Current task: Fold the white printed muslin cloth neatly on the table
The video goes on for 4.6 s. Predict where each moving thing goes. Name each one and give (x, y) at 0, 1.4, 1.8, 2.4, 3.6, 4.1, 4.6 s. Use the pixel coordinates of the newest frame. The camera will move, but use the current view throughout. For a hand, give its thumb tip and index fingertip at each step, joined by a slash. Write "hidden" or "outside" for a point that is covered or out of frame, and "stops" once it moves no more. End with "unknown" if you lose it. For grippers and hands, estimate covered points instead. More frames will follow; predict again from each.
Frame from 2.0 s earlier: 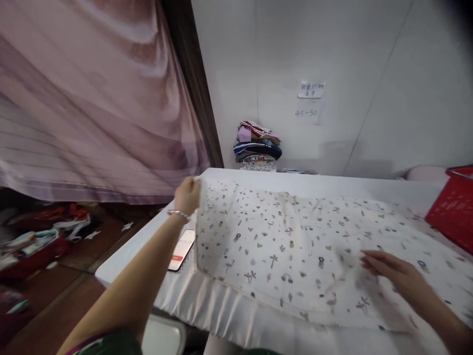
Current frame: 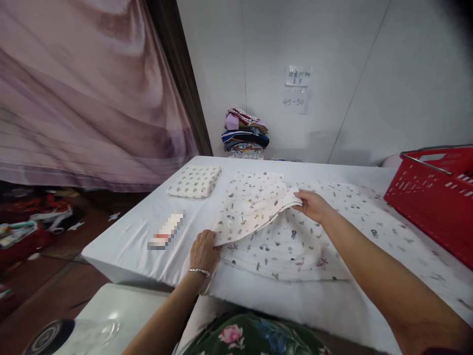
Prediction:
white printed muslin cloth: (288, 225) (319, 221) (319, 225) (317, 225) (318, 198) (270, 206) (252, 111)
left hand: (212, 245)/(216, 238) (261, 248)/(265, 243) (263, 258)/(268, 251) (266, 261)/(266, 259) (217, 171)/(216, 167) (171, 128)/(174, 133) (138, 41)/(149, 73)

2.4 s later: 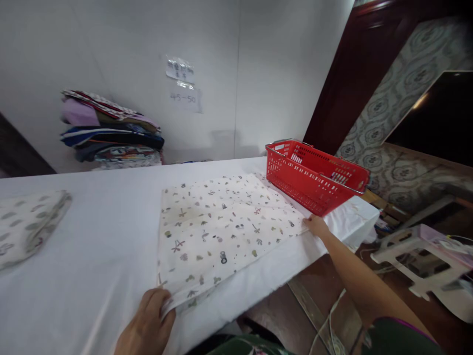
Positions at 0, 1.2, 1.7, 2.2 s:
white printed muslin cloth: (225, 223) (200, 205) (139, 238) (64, 99)
left hand: (170, 302)/(171, 299) outside outside unknown
right hand: (305, 219)/(308, 223) (309, 149)/(310, 143) (260, 145)/(259, 140) (251, 106)/(248, 101)

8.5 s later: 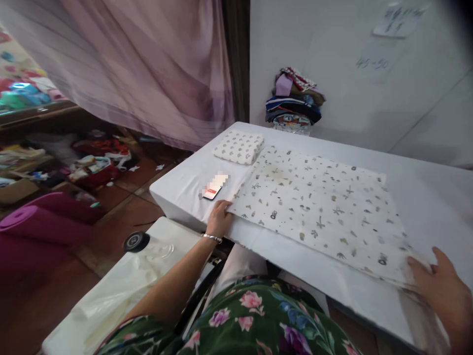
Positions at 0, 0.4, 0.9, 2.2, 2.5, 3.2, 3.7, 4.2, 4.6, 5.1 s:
white printed muslin cloth: (314, 202) (313, 198) (309, 198) (302, 195) (302, 194) (301, 195) (302, 193) (302, 191) stops
left hand: (228, 213)/(232, 204) (223, 210)/(229, 202) (222, 210)/(228, 206) (281, 150)/(282, 150) (283, 149)/(282, 151) (285, 148)/(283, 146) (287, 148)/(285, 146) (297, 148)/(296, 149) (302, 152)/(303, 150) (303, 157)/(299, 152)

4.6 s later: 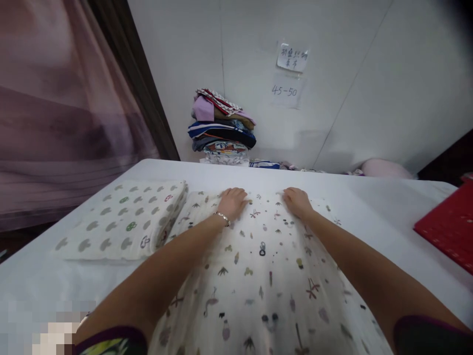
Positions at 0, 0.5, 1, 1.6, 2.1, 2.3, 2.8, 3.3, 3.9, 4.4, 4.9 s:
white printed muslin cloth: (260, 258) (260, 257) (258, 255) (262, 264) (270, 283) (270, 280) (275, 314) (285, 340) (286, 341) (285, 337) (286, 346)
left hand: (247, 202)/(248, 197) (250, 210)/(244, 198) (243, 215)/(238, 203) (220, 219)/(214, 208) (184, 273)/(183, 251) (167, 288)/(168, 264) outside outside outside outside outside
right hand: (285, 197)/(282, 194) (316, 203)/(315, 197) (328, 202)/(328, 202) (315, 229)/(316, 216) unknown

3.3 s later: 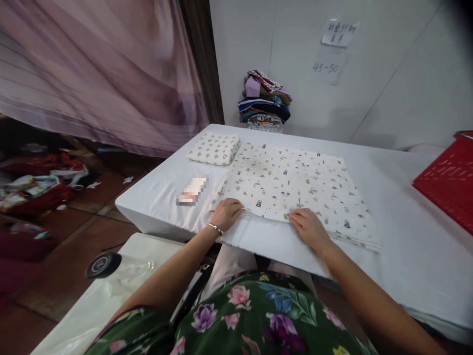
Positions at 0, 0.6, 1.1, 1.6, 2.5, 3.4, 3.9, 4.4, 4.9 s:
left hand: (242, 209)/(245, 209) (243, 206)/(245, 205) (268, 218)/(269, 219) (270, 214)/(272, 215) (274, 214)/(273, 212) (272, 212)/(273, 214) (272, 216)/(275, 216) stops

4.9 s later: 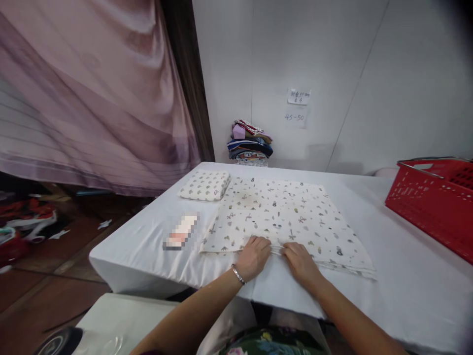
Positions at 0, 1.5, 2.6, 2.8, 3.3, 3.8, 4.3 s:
white printed muslin cloth: (279, 215) (266, 210) stops
left hand: (270, 251)/(270, 254) (273, 244)/(278, 243) (278, 249)/(279, 247) stops
right hand: (285, 255)/(282, 257) (333, 257)/(324, 247) (369, 259)/(375, 267) (371, 257)/(376, 263) (368, 263)/(381, 271) (369, 263)/(380, 269) unknown

